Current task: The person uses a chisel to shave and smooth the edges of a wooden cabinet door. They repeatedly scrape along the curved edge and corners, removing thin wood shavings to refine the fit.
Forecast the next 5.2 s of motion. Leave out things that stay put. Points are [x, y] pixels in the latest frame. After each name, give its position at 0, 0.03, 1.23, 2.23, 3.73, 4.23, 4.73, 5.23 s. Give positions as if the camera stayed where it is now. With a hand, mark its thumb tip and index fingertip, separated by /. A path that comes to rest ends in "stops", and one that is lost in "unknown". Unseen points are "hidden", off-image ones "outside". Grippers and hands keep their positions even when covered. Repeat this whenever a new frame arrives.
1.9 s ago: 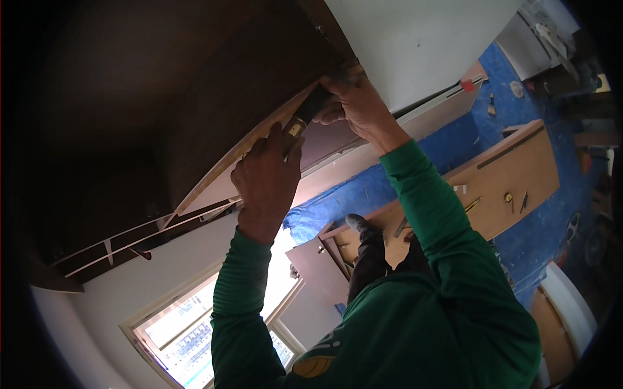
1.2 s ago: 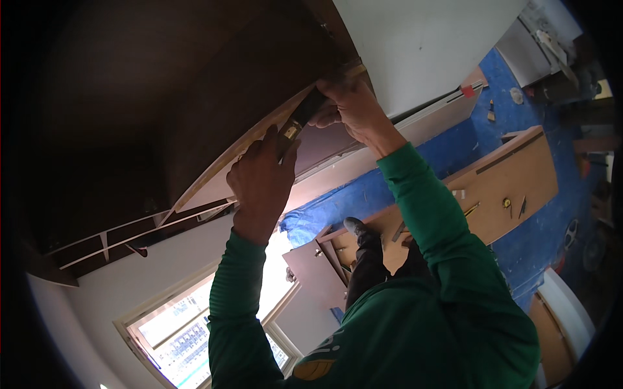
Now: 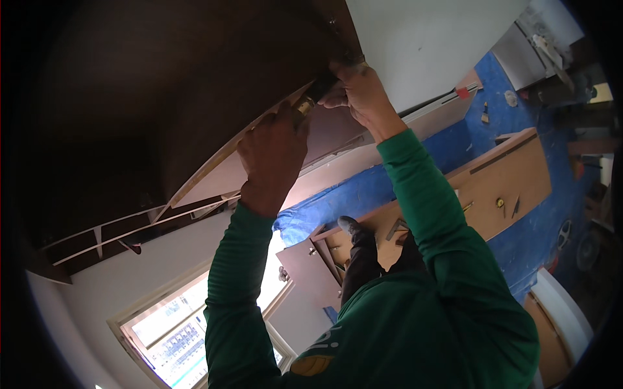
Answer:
wide chisel with brass ferrule: [312, 96] [313, 96] [443, 248] [438, 242] [288, 97] [291, 99] [300, 109] [306, 108]
left hand: [304, 121]/[286, 105] [303, 122]/[285, 106] [343, 60]/[338, 53] [331, 152]/[314, 134] [275, 115]/[278, 95] [282, 118]/[282, 94] [294, 130]/[286, 105] [301, 130]/[290, 107]
right hand: [332, 60]/[325, 73] [332, 60]/[325, 72] [440, 210]/[438, 219] [436, 214]/[432, 218] [320, 71]/[306, 79] [320, 71]/[310, 81] [323, 72]/[312, 81] [325, 73]/[315, 84]

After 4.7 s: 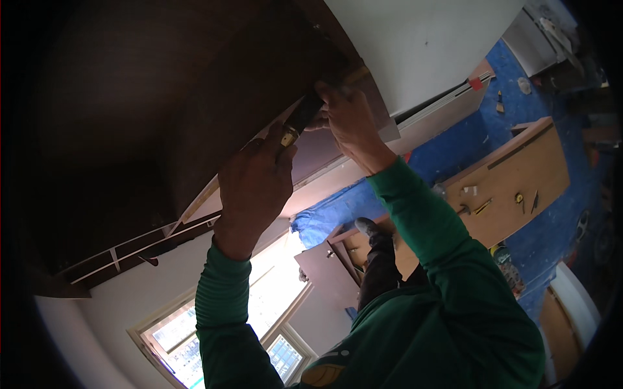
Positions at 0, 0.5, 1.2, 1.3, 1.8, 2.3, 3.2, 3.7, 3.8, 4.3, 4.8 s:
wide chisel with brass ferrule: [296, 126] [302, 124] [300, 123] [303, 124] [298, 119] [300, 121] [302, 115] [304, 119] [303, 114] [304, 135] [308, 120]
left hand: [290, 152]/[280, 125] [298, 151]/[284, 126] [295, 147]/[285, 125] [298, 149]/[287, 127] [293, 144]/[286, 121] [294, 143]/[289, 118] [294, 139]/[289, 114] [299, 139]/[293, 111] [297, 136]/[292, 107] [298, 160]/[287, 130] [301, 144]/[293, 115]
right hand: [318, 82]/[308, 92] [320, 83]/[312, 96] [319, 79]/[311, 87] [322, 82]/[315, 90] [319, 77]/[312, 86] [322, 80]/[315, 87] [321, 74]/[314, 84] [326, 76]/[318, 83] [325, 71]/[318, 76] [324, 88]/[317, 97] [332, 75]/[322, 86]

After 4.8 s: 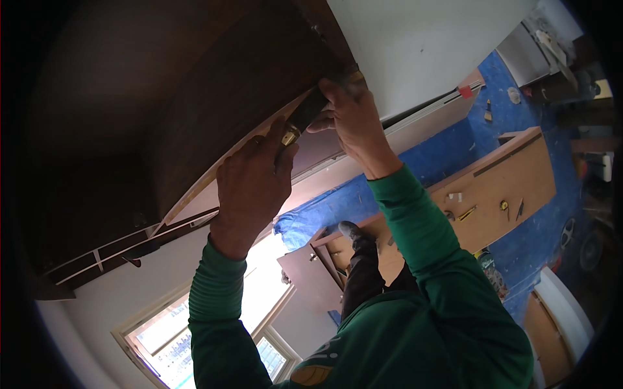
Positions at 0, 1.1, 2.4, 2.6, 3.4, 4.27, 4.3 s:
wide chisel with brass ferrule: [297, 124] [415, 253] [467, 235] [465, 240] [438, 160] [439, 133] [438, 134]
left hand: [290, 149]/[282, 119] [358, 112]/[361, 111] [348, 136]/[363, 100] [389, 210]/[380, 192] [392, 158]/[400, 148] [383, 106]/[391, 99] [385, 109]/[393, 101]
right hand: [324, 79]/[313, 89] [413, 224]/[409, 231] [460, 235]/[460, 239] [458, 245]/[462, 243] [455, 172]/[455, 146] [460, 141]/[452, 137] [459, 144]/[451, 142]

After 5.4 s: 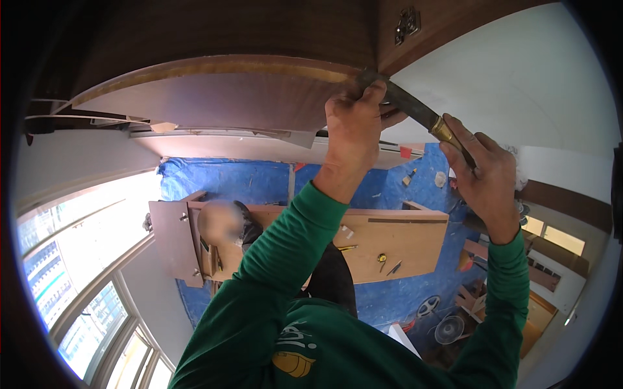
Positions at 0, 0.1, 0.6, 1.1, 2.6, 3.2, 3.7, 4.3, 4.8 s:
wide chisel with brass ferrule: [430, 120] [430, 121] [428, 119] [420, 122] [409, 113] [408, 118] [404, 115] [397, 114] [392, 108]
left hand: [382, 80]/[385, 81] [381, 81]/[384, 81] [377, 79]/[382, 81] [372, 76]/[383, 78] [359, 69]/[372, 72] [359, 76]/[367, 73] [353, 73]/[359, 71] [345, 72]/[350, 69] [340, 64]/[349, 65]
right hand: [446, 146]/[449, 114] [445, 148]/[449, 114] [441, 148]/[447, 114] [432, 153]/[441, 119] [424, 146]/[431, 114] [422, 147]/[429, 115] [418, 146]/[426, 114] [413, 141]/[418, 108] [406, 140]/[413, 107]

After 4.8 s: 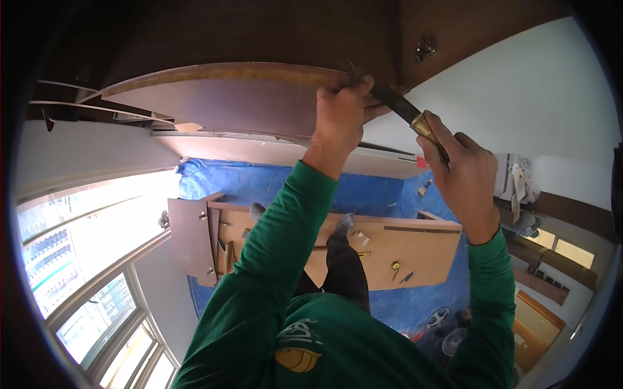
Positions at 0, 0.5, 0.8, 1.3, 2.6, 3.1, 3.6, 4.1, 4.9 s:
wide chisel with brass ferrule: [412, 115] [384, 244] [346, 267] [447, 161] [440, 120] [445, 120] [442, 120] [438, 122] [436, 122]
left hand: [368, 75]/[375, 77] [350, 70]/[348, 63] [336, 66]/[331, 63] [380, 141]/[381, 134] [392, 90]/[393, 86] [397, 91]/[399, 89] [394, 85]/[396, 84] stops
right hand: [423, 143]/[430, 114] [388, 264]/[393, 247] [355, 283]/[358, 271] [454, 187]/[465, 160] [454, 146]/[458, 116] [462, 146]/[464, 115] [457, 145]/[461, 115] [451, 147]/[459, 119] [449, 148]/[457, 119]

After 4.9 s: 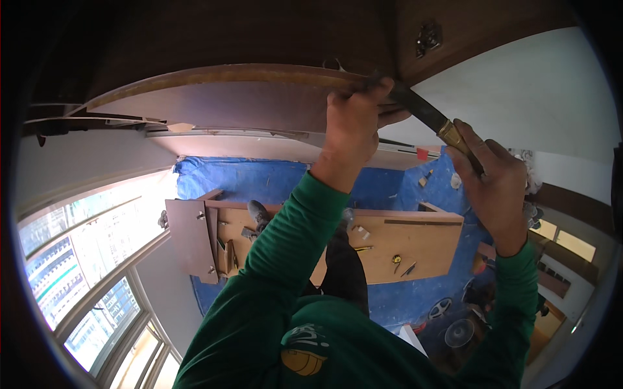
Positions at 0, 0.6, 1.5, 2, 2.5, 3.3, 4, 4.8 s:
wide chisel with brass ferrule: [438, 123] [439, 119] [433, 120] [433, 117] [433, 119] [437, 180] [447, 130] [446, 127]
left hand: [387, 80]/[387, 79] [387, 77]/[386, 74] [381, 77]/[380, 74] [377, 75]/[377, 73] [376, 75]/[379, 74] [346, 71]/[358, 61] [397, 116]/[397, 120] [396, 87]/[399, 89]
right hand: [453, 152]/[461, 118] [452, 151]/[460, 117] [449, 149]/[456, 114] [447, 148]/[454, 114] [446, 147]/[454, 113] [443, 206]/[458, 179] [459, 158]/[468, 127] [460, 156]/[467, 122]

